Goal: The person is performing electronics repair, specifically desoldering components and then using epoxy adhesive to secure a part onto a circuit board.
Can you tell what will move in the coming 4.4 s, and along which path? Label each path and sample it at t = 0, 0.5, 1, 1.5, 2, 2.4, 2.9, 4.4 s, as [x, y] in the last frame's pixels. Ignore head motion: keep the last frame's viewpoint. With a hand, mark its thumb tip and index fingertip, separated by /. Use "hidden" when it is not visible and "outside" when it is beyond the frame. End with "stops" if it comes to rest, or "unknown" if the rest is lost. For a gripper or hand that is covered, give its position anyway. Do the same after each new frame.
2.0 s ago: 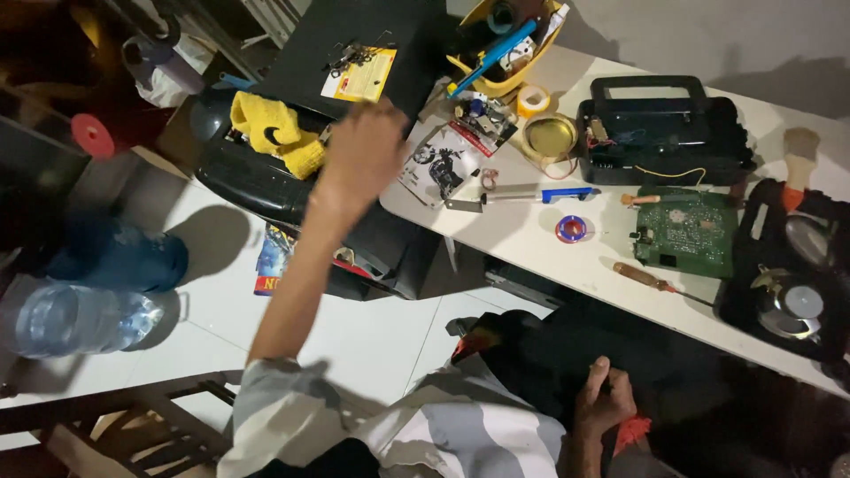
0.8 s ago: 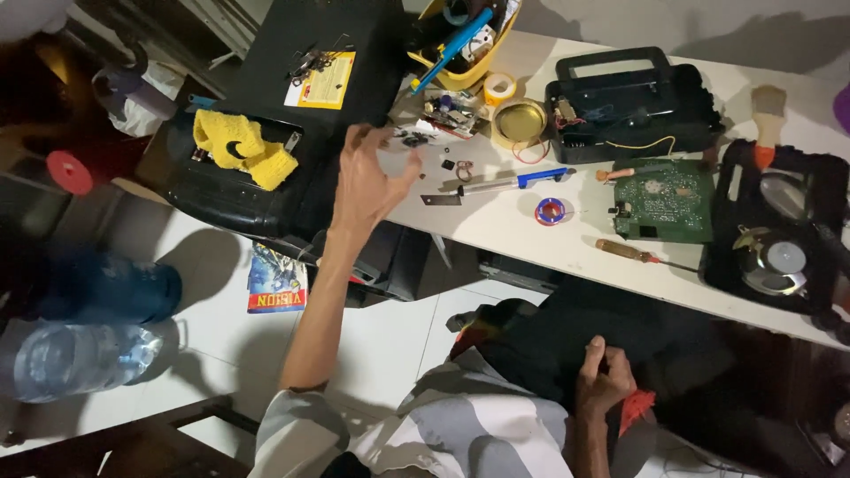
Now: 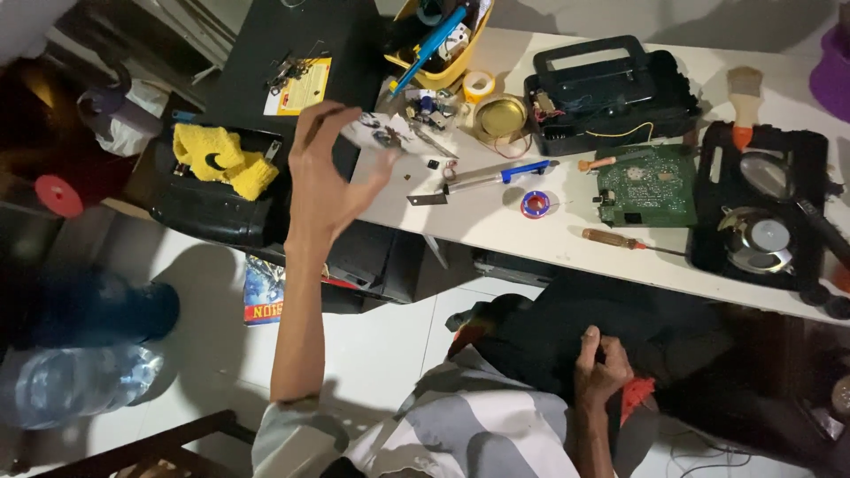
HI-Q epoxy adhesive package: [388, 131] [562, 216] [578, 239] [476, 150] [421, 108] [469, 123] [596, 154] [700, 224]
left hand: [392, 156]/[360, 116] [512, 295]/[482, 219] [516, 285]/[512, 275] [458, 205]/[448, 194] [407, 179]/[401, 171] [448, 185]/[443, 177] [546, 209]/[544, 194] [620, 262]/[602, 272]
right hand: [595, 331]/[593, 348] [570, 290]/[556, 303] [568, 281]/[567, 274] [669, 328]/[662, 327] [578, 310]/[574, 307] [562, 313]/[560, 309] [630, 356]/[637, 366] outside

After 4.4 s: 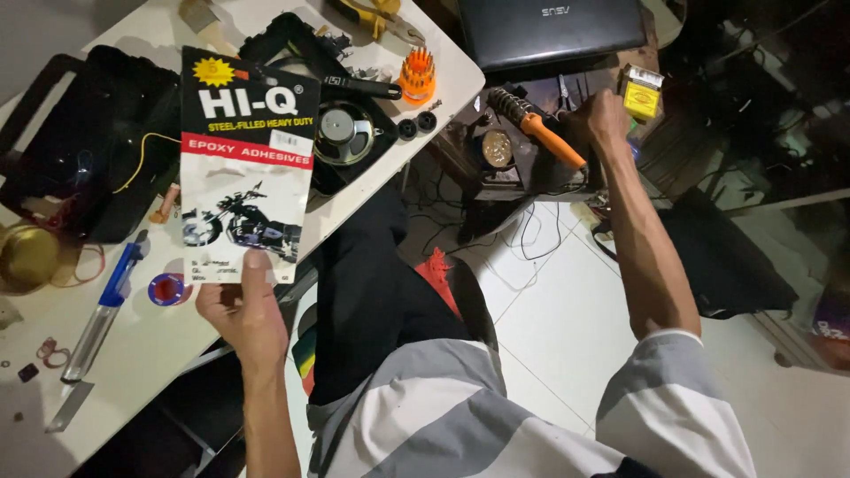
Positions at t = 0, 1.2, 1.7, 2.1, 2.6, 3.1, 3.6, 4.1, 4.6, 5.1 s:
HI-Q epoxy adhesive package: [247, 170] [293, 146] [218, 150] [212, 152] [253, 168] [233, 202] [232, 197] [124, 259] [86, 310] [100, 306]
scissors with red and black handles: [579, 101] [624, 66] [636, 50] [498, 152] [363, 245] [359, 248] [331, 264] [264, 292] [228, 312] [220, 314]
left hand: [255, 254]/[255, 277] [280, 232]/[273, 274] [227, 240]/[234, 276] [232, 242]/[239, 271] [257, 251]/[264, 274] [243, 275]/[254, 290] [231, 290]/[240, 290] [149, 343]/[168, 339] [113, 371]/[137, 367] [95, 380]/[119, 366]
right hand: [575, 113]/[589, 112] [622, 73]/[613, 81] [631, 34]/[633, 57] [506, 169]/[490, 131] [372, 278]/[392, 264] [366, 278]/[384, 263] [347, 295]/[362, 277] [276, 303]/[292, 305] [233, 325]/[243, 328] [220, 340]/[249, 320]

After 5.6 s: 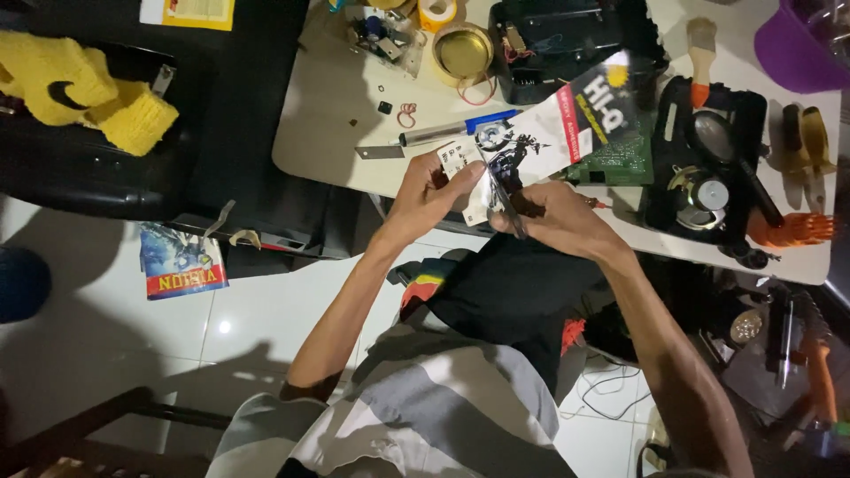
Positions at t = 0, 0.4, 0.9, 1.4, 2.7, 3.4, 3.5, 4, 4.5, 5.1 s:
HI-Q epoxy adhesive package: [545, 137] [521, 143] [514, 143] [493, 133] [508, 133] [443, 132] [395, 144] [352, 138] stops
white strip of packaging card: hidden hidden hidden hidden [435, 152] [377, 147] [332, 157] [324, 183] [400, 201] [535, 194]
scissors with red and black handles: [501, 197] [488, 196] [481, 194] [472, 190] [490, 201] [572, 260] [584, 263] [518, 215] [482, 217] [518, 200]
left hand: [468, 167]/[471, 180] [456, 144]/[457, 165] [450, 146]/[451, 168] [431, 134]/[433, 157] [429, 114]/[424, 134] [387, 150]/[376, 147] [339, 160]/[334, 164] [307, 177]/[309, 177] [375, 199]/[378, 200] [515, 189]/[507, 195]
right hand: [502, 219]/[522, 233] [491, 219]/[503, 241] [476, 210]/[483, 234] [462, 192]/[464, 215] [482, 214]/[483, 240] [550, 283]/[558, 296] [560, 279]/[564, 288] [512, 234]/[536, 233] [474, 238]/[485, 230] [564, 225]/[577, 201]

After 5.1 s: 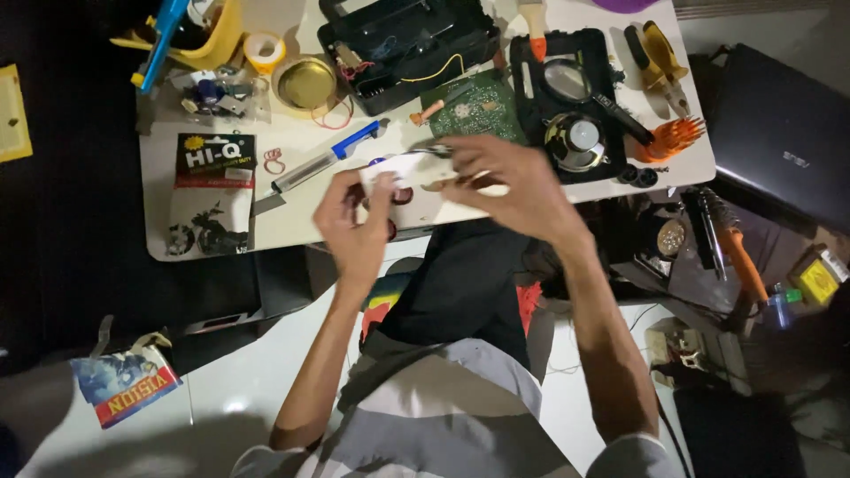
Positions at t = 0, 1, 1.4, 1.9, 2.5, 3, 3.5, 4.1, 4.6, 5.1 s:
white strip of packaging card: [409, 173] [532, 145] [571, 129] [578, 125] [573, 134] [577, 134] [582, 131] stops
left hand: [389, 175]/[383, 183] [505, 154]/[503, 149] [545, 146]/[545, 145] [565, 146]/[564, 143] [567, 150]/[561, 122] [544, 152]/[562, 131] [546, 136]/[573, 109] [554, 117]/[571, 106] [549, 109]/[574, 98] [561, 142]/[572, 105]
right hand: [447, 192]/[449, 165] [546, 147]/[552, 139] [591, 115]/[596, 115] [608, 106]/[612, 107] [598, 111]/[590, 105] [597, 131]/[590, 92] [595, 147]/[595, 85] [592, 150]/[597, 87] [578, 154]/[600, 86] [582, 147]/[601, 106]

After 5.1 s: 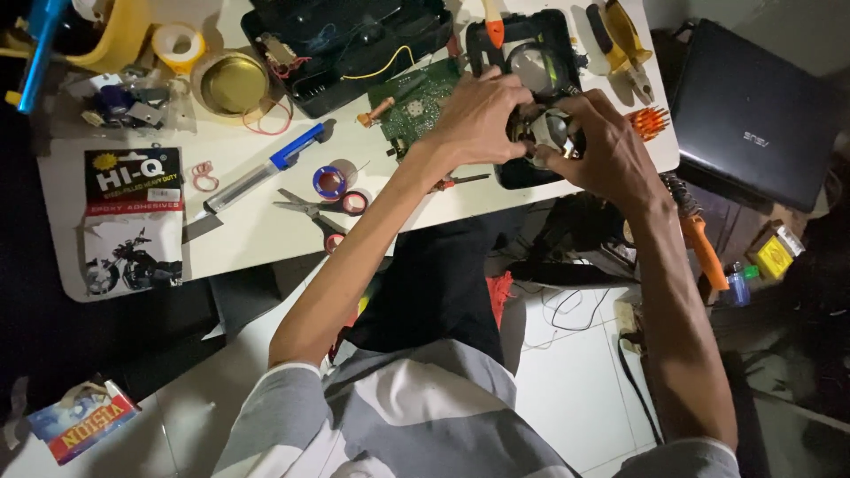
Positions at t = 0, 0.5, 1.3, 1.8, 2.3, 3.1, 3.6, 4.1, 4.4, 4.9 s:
red rubber band: [268, 114] [268, 114] [268, 114] [268, 114] [268, 114] [268, 114] [268, 114] [268, 114] [268, 114] [283, 127]
left hand: [519, 145]/[527, 104] [521, 144]/[520, 137] [513, 136]/[530, 121] [526, 166]/[521, 158] [517, 146]/[536, 100] [525, 124]/[559, 82] [515, 130]/[560, 77] [539, 143]/[556, 111] [556, 152]/[562, 111] [553, 142]/[563, 106]
right hand: [539, 152]/[554, 109] [540, 157]/[556, 116] [540, 155]/[560, 101] [547, 149]/[560, 103] [535, 154]/[563, 96] [538, 149]/[568, 85] [536, 153]/[566, 87] [400, 136]/[382, 117] [271, 172]/[266, 161] [277, 149]/[276, 136]

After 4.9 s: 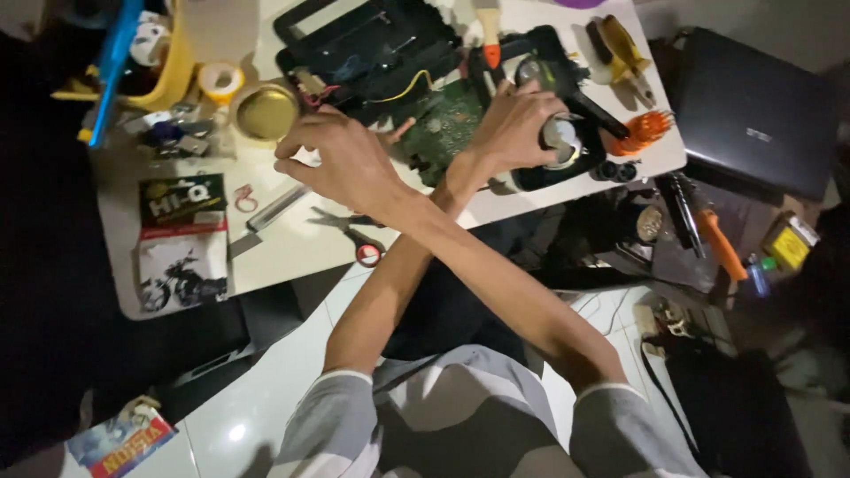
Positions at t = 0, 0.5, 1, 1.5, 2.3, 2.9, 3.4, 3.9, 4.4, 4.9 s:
red rubber band: [295, 149] [575, 115] [570, 109] [545, 117] hidden hidden hidden hidden hidden hidden
left hand: [551, 153]/[559, 119] [558, 161]/[558, 107] [546, 158]/[562, 88] [547, 152]/[562, 79] [523, 120]/[545, 88] [530, 125]/[551, 85] [546, 135]/[548, 85] [533, 156]/[540, 120] [514, 140]/[553, 109] [537, 146]/[559, 108]
right hand: [290, 170]/[289, 158] [601, 119]/[604, 96] [588, 116]/[598, 117] [555, 135]/[550, 105] [553, 123]/[556, 103] [545, 136]/[553, 107] [552, 126]/[563, 95] [549, 159]/[567, 103] [569, 149]/[579, 106] [571, 150]/[573, 138]

